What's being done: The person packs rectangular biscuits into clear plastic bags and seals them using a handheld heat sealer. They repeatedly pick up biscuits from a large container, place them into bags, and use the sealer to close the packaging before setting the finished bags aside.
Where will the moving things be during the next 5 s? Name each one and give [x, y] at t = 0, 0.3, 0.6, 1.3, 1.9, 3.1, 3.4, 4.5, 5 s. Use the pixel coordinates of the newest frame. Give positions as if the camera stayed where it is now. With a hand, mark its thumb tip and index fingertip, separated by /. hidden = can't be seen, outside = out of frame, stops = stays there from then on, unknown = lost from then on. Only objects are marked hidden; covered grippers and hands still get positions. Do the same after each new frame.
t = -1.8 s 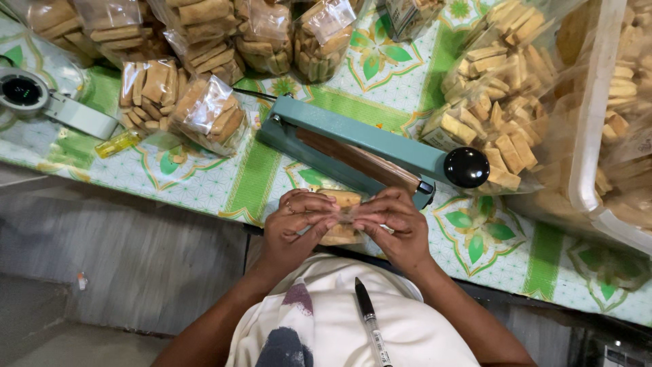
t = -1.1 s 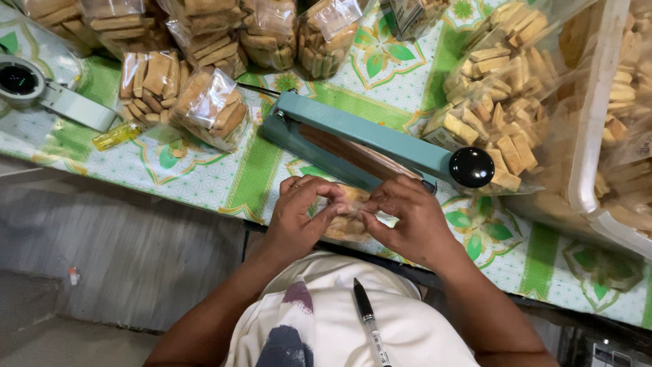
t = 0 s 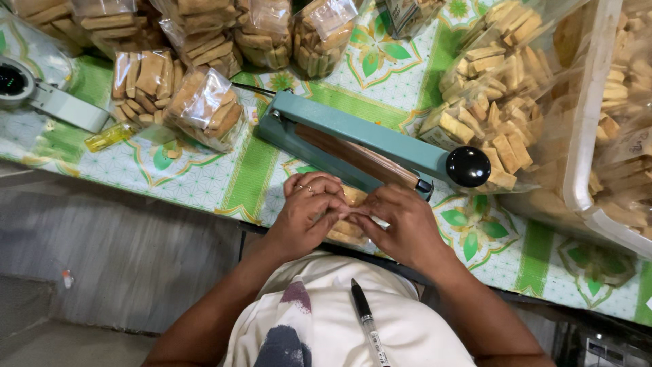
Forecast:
clear bag of biscuits: [347, 216] [365, 225] [361, 222] [350, 211] [351, 207] [347, 218] [349, 216] [348, 209] [351, 208]
teal heat sealer with black knob: [360, 145] [360, 145] [360, 145] [360, 145] [349, 148] [346, 150] [349, 146] [350, 145] [357, 150]
left hand: [342, 215]/[344, 209] [360, 261]/[349, 179] [368, 235]/[364, 198] [359, 216]/[350, 193] [359, 212]/[350, 190] [348, 233]/[330, 191] [355, 224]/[344, 195] [356, 217]/[348, 191] [357, 215]/[345, 190]
right hand: [357, 224]/[352, 212] [387, 208]/[389, 200] [379, 182]/[381, 178] [380, 149]/[369, 148] [407, 155]/[402, 149] [406, 127]/[397, 133] [414, 121]/[403, 125] [410, 122]/[401, 132] [404, 128]/[380, 140]

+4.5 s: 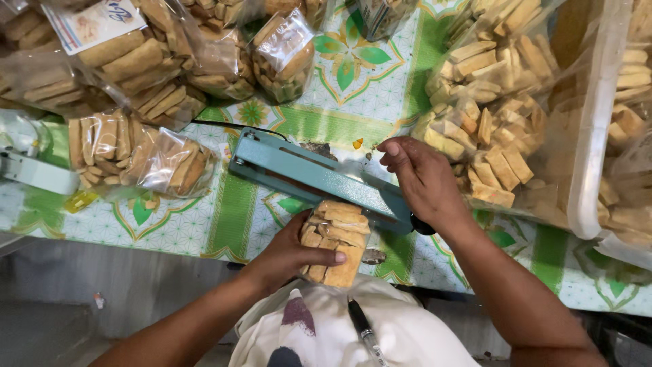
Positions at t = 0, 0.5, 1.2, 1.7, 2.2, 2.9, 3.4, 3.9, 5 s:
clear bag of biscuits: [334, 244] [337, 242] [335, 242] [336, 242] [333, 256] [372, 102] outside outside [348, 12]
clear bag of biscuits: [450, 133] [450, 133] [450, 133] [450, 133] [450, 133] [450, 133] [463, 127] [554, 165] [325, 227]
left hand: [340, 258]/[335, 218] [340, 257]/[332, 217] [339, 255]/[333, 216] [332, 265]/[337, 217] [323, 255]/[320, 248] [347, 20]/[339, 21] [377, 59]/[403, 33] [372, 2]/outside [336, 266]/[293, 203]
right hand: [391, 145]/[385, 150] [387, 148]/[365, 158] [347, 184]/[341, 171] [384, 217]/[370, 198] [349, 255]/[344, 244] [520, 192]/[545, 153] [484, 152]/[496, 126] outside [361, 298]/[324, 281]

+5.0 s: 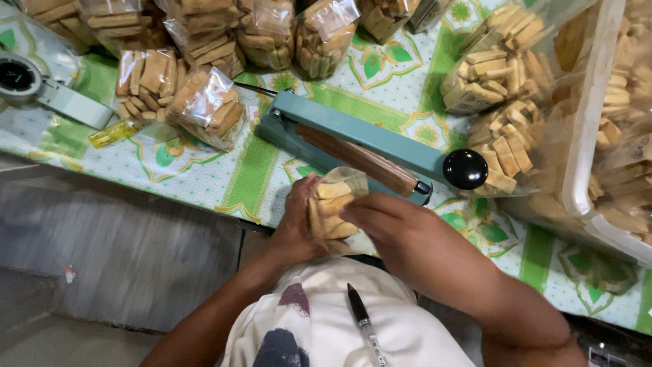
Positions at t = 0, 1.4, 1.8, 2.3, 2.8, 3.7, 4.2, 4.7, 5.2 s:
clear bag of biscuits: [334, 209] [334, 206] [336, 200] [337, 211] [329, 222] [333, 214] [342, 219] [338, 203] [329, 210]
left hand: [339, 246]/[313, 176] [351, 248]/[318, 171] [341, 232]/[306, 165] [341, 255]/[315, 168] [303, 202]/[327, 189] [327, 241]/[315, 225] [346, 223]/[350, 219] [326, 226]/[329, 220] [321, 247]/[309, 215]
right hand: [379, 240]/[351, 218] [351, 211]/[347, 197] [404, 207]/[402, 190] [384, 210]/[356, 168] [352, 201]/[351, 198] [354, 230]/[356, 218] [375, 223]/[374, 220] [365, 219]/[362, 205] [355, 238]/[362, 221]

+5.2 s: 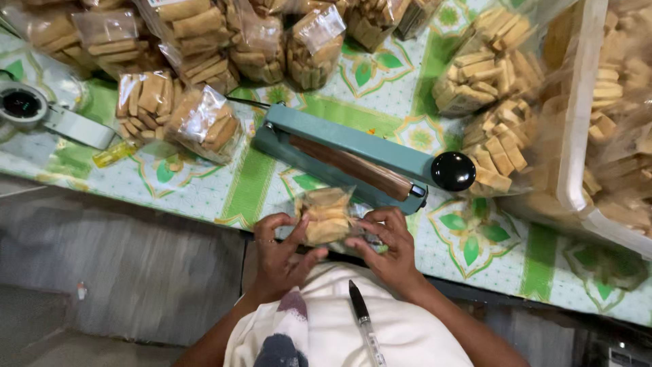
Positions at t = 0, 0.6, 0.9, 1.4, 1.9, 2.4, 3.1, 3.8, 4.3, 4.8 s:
clear bag of biscuits: [326, 215] [329, 216] [328, 215] [330, 221] [330, 222] [328, 223] [330, 220] [334, 214] [332, 208] [350, 226]
left hand: [318, 252]/[305, 222] [320, 219]/[320, 215] [313, 228]/[317, 224] [326, 227]/[327, 222] [321, 228]/[321, 219] [330, 222]/[319, 196] [327, 218]/[324, 193] [332, 207]/[341, 185] [324, 206]/[325, 202] [339, 267]/[342, 187]
right hand: [351, 241]/[357, 224] [347, 221]/[343, 213] [358, 231]/[355, 223] [346, 227]/[343, 217] [349, 227]/[347, 217] [342, 229]/[338, 218] [353, 227]/[350, 216] [357, 220]/[348, 209] [358, 216]/[358, 198] [371, 213]/[370, 204]

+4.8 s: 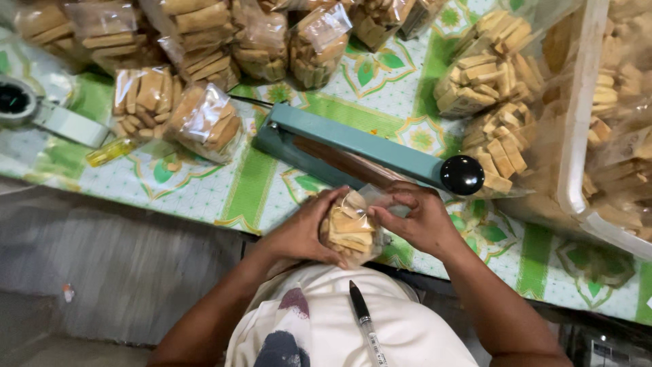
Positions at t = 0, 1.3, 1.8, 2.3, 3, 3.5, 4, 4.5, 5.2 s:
teal heat sealer with black knob: [354, 151] [354, 151] [350, 157] [339, 166] [347, 159] [349, 153] [346, 153] [346, 156] [347, 166]
left hand: [341, 267]/[344, 187] [367, 215]/[365, 207] [368, 217]/[363, 205] [369, 218]/[366, 206] [353, 260]/[318, 202] [360, 236]/[349, 201] [362, 230]/[342, 199] [367, 223]/[350, 200] [364, 215]/[346, 198]
right hand: [373, 214]/[372, 205] [368, 181]/[361, 163] [395, 164]/[388, 155] [384, 171]/[381, 170] [401, 137]/[391, 136] [413, 127]/[405, 120] [410, 127]/[404, 120] [410, 127]/[402, 122] [396, 141]/[379, 146]

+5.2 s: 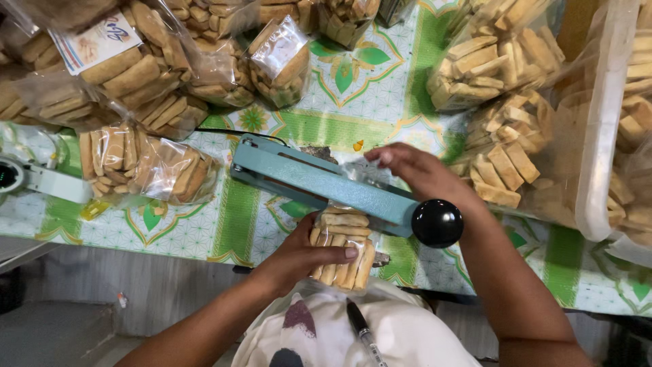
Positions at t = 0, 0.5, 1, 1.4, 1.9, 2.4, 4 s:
clear bag of biscuits: [342, 249] [341, 248] [343, 245] [346, 250] [335, 265] [328, 185] [334, 41]
clear bag of biscuits: [469, 71] [469, 71] [469, 71] [469, 71] [469, 71] [469, 71] [565, 292]
left hand: [349, 251]/[338, 218] [349, 250]/[339, 215] [349, 253]/[346, 218] [349, 294]/[331, 209] [319, 274]/[319, 266] [274, 161]/[256, 155] [310, 251]/[297, 129]
right hand: [384, 156]/[367, 159] [338, 182]/[334, 179] [376, 192]/[377, 185] [368, 234]/[363, 227] [358, 264]/[355, 258] [440, 243]/[440, 238] outside

